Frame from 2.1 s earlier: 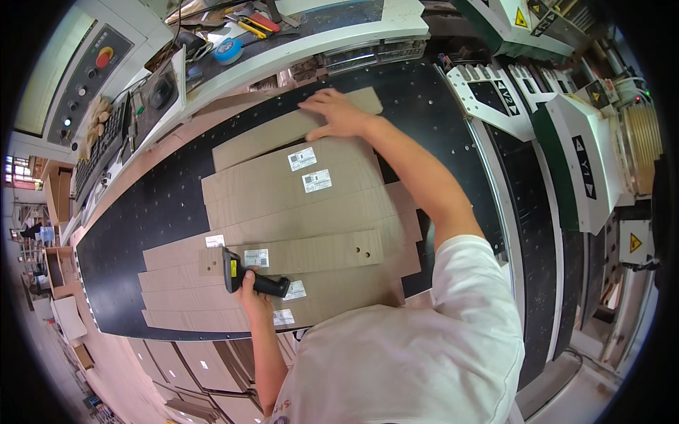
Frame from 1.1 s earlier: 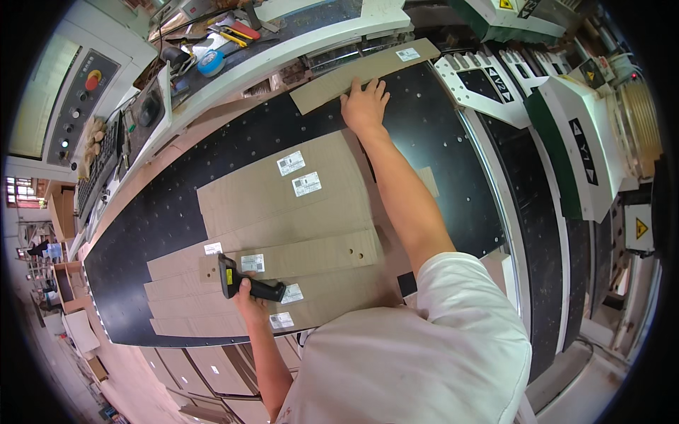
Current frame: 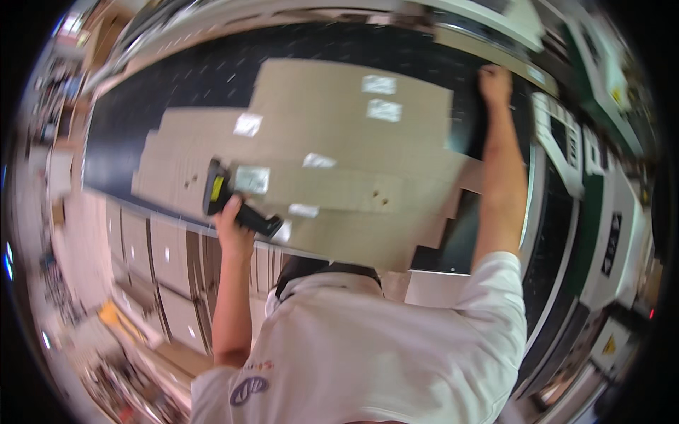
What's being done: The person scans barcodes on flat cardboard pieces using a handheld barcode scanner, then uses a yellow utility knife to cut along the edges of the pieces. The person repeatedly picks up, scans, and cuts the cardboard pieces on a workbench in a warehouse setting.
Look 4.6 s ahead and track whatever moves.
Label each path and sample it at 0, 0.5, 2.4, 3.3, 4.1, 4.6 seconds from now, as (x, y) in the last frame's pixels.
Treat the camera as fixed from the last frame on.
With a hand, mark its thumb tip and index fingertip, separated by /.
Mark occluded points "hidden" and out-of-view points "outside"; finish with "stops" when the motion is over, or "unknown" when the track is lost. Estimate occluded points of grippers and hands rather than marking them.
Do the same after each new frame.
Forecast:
black handheld barcode scanner: (231, 204) (203, 330) outside outside outside outside
narrow labelled board strip with drilled holes: (289, 185) (157, 400) outside outside stops
left hand: (233, 199)/(231, 191) (207, 334)/(201, 317) outside outside outside outside
right hand: (483, 71)/(483, 71) (318, 271)/(267, 228) outside outside outside outside

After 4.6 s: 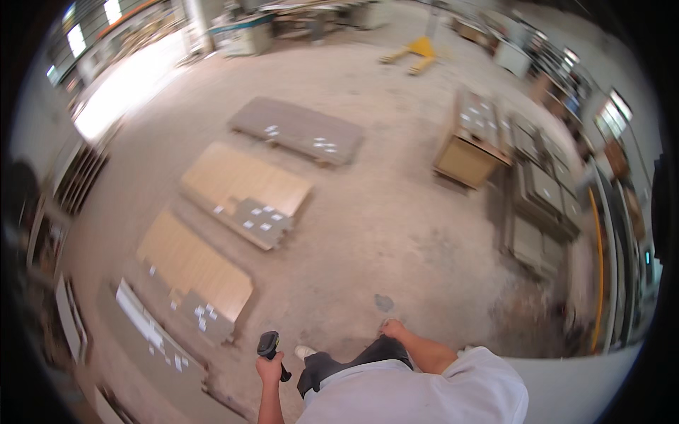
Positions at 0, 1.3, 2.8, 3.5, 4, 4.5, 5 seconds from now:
black handheld barcode scanner: (271, 352) (553, 253) (609, 298) (616, 315) (613, 316) (614, 307) (615, 307)
yellow air blow gun with metal nozzle: hidden (613, 275) (601, 334) (627, 310) (625, 301) (631, 316) (613, 343)
left hand: (284, 350)/(277, 353) (555, 257)/(548, 256) (609, 301)/(608, 302) (616, 318)/(612, 317) (614, 318)/(611, 317) (615, 309)/(612, 310) (616, 310)/(613, 311)
right hand: (378, 329)/(383, 328) (512, 322)/(509, 320) (569, 344)/(565, 349) (609, 321)/(608, 325) (623, 303)/(619, 304) (611, 327)/(606, 329) (596, 357)/(590, 357)

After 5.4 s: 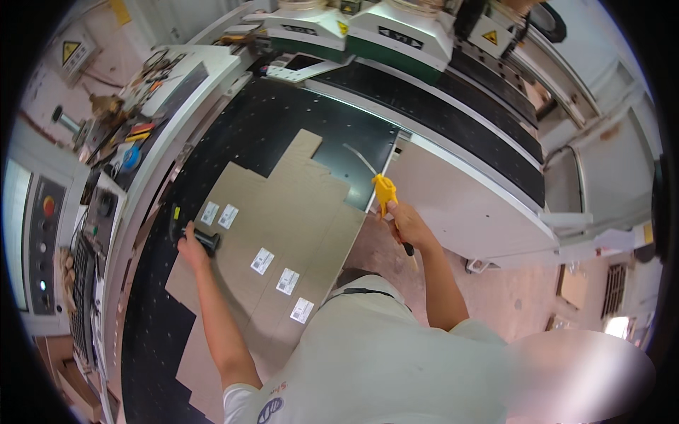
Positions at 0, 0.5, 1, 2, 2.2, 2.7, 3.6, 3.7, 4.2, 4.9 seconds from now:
yellow air blow gun with metal nozzle: (385, 193) (383, 175) (411, 176) (335, 217) (406, 138) (456, 124) (403, 156) (394, 162) (373, 180) (347, 233)
right hand: (391, 201)/(384, 218) (381, 189)/(378, 201) (402, 181)/(394, 186) (345, 226)/(346, 223) (390, 156)/(395, 152) (451, 131)/(440, 135) (399, 163)/(392, 171) (391, 168)/(386, 181) (370, 187)/(373, 193) (353, 235)/(358, 240)

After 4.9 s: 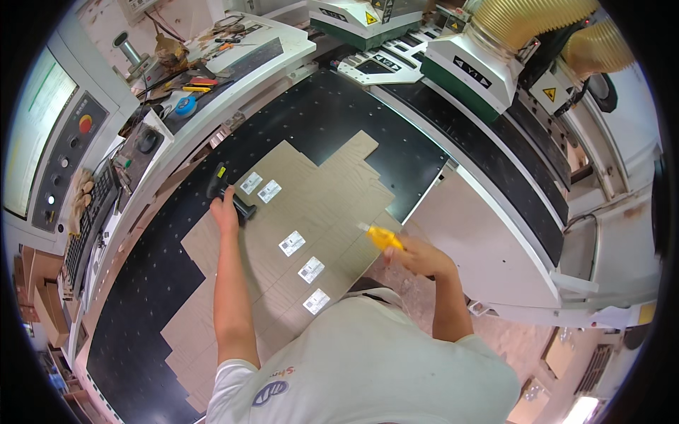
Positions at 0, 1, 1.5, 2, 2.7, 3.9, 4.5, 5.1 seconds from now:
black handheld barcode scanner: (226, 190) (225, 191) (234, 184) (233, 185) (226, 189) (240, 272) (256, 276) (260, 235)
narrow labelled grey-brown board strip: hidden hidden hidden hidden hidden (300, 78) (262, 109) (233, 212)
yellow air blow gun with metal nozzle: (384, 240) (462, 219) (389, 268) (403, 300) (425, 220) hidden hidden hidden
left hand: (230, 186)/(232, 193) (229, 186)/(232, 196) (239, 182)/(239, 190) (240, 183)/(238, 191) (230, 187)/(232, 193) (243, 269)/(249, 269) (266, 269)/(270, 274) (275, 234)/(272, 238)
right hand: (390, 242)/(391, 249) (455, 219)/(447, 225) (382, 280)/(379, 288) (392, 317)/(388, 317) (419, 223)/(418, 229) (350, 113)/(348, 103) (272, 122)/(269, 117) (275, 197)/(255, 185)

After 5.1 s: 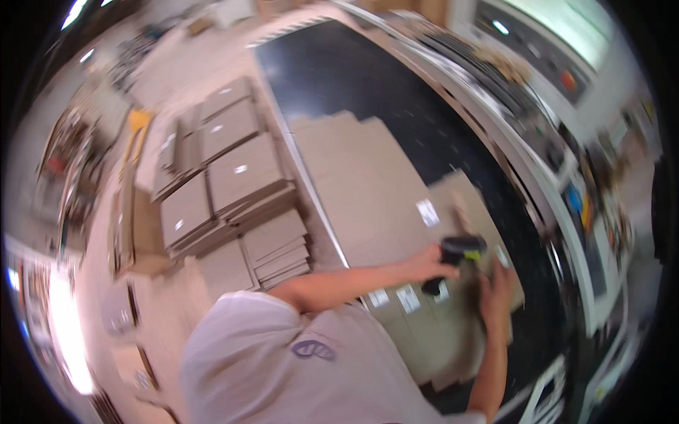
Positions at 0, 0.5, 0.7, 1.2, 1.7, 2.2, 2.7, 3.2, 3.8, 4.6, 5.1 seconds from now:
black handheld barcode scanner: (454, 258) (394, 239) (394, 235) (396, 230) (391, 225) (383, 230) (200, 268) (172, 359) (191, 416) outside outside
narrow labelled grey-brown board strip: (480, 235) (422, 280) (419, 278) (417, 271) (409, 270) (407, 269) (249, 278) (180, 352) (176, 350) (165, 399) (171, 418)
narrow labelled grey-brown board strip: (494, 246) (500, 251) (534, 280) (561, 291) (567, 316) (570, 318) hidden hidden hidden hidden hidden
left hand: (452, 273)/(447, 268) (403, 248)/(400, 239) (400, 244)/(397, 235) (401, 236)/(399, 231) (394, 233)/(394, 226) (387, 234)/(388, 232) (202, 270)/(211, 265) (171, 357)/(178, 356) (190, 413)/(196, 416) outside outside
right hand: (481, 278)/(495, 260) (493, 262)/(508, 244) (528, 290)/(541, 278) (552, 292)/(557, 300) (555, 324)/(554, 324) (554, 326)/(555, 328) (337, 315)/(352, 275) (220, 356)/(205, 333) (184, 347)/(184, 335) (166, 400)/(166, 394) (175, 422)/(172, 416)

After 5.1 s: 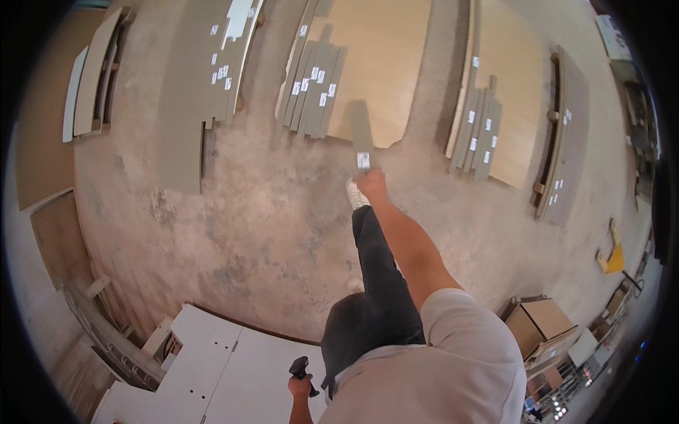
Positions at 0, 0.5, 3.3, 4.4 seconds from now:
black handheld barcode scanner: (301, 374) (278, 352) (490, 370) (543, 342)
narrow labelled grey-brown board strip: (361, 136) (344, 94) hidden hidden
left hand: (311, 375)/(304, 379) (288, 354)/(282, 359) (486, 374)/(488, 367) (542, 346)/(541, 340)
right hand: (352, 179)/(370, 171) (327, 175)/(335, 169) outside (540, 344)/(535, 344)

